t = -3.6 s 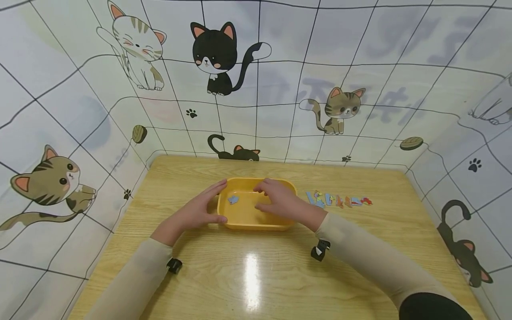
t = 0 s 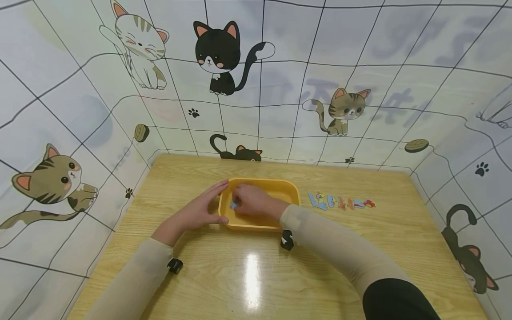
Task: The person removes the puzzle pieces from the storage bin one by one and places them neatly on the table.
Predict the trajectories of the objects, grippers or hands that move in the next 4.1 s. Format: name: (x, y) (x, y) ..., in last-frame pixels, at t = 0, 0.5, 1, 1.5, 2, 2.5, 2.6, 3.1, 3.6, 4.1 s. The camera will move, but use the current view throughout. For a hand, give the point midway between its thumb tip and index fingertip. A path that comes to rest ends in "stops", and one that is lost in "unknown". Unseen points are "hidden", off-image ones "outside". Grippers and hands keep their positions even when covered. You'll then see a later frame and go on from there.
light blue puzzle piece: (234, 205) (238, 205) (247, 203) (262, 196) (273, 194) (291, 190) (295, 189) (314, 189) (334, 190) (355, 194)
right hand: (238, 207) (242, 207) (246, 205) (262, 197) (274, 195) (292, 192) (296, 191) (316, 191) (336, 190) (357, 194)

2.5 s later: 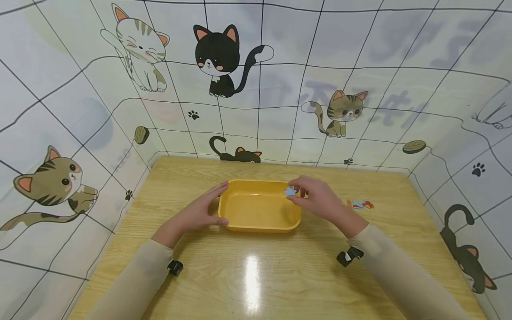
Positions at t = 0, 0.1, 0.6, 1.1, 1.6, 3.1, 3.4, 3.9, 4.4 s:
light blue puzzle piece: (290, 191) (294, 190) (313, 190) (333, 191) (354, 194) (381, 205) stops
right hand: (291, 193) (295, 192) (315, 192) (335, 191) (356, 195) (382, 204) stops

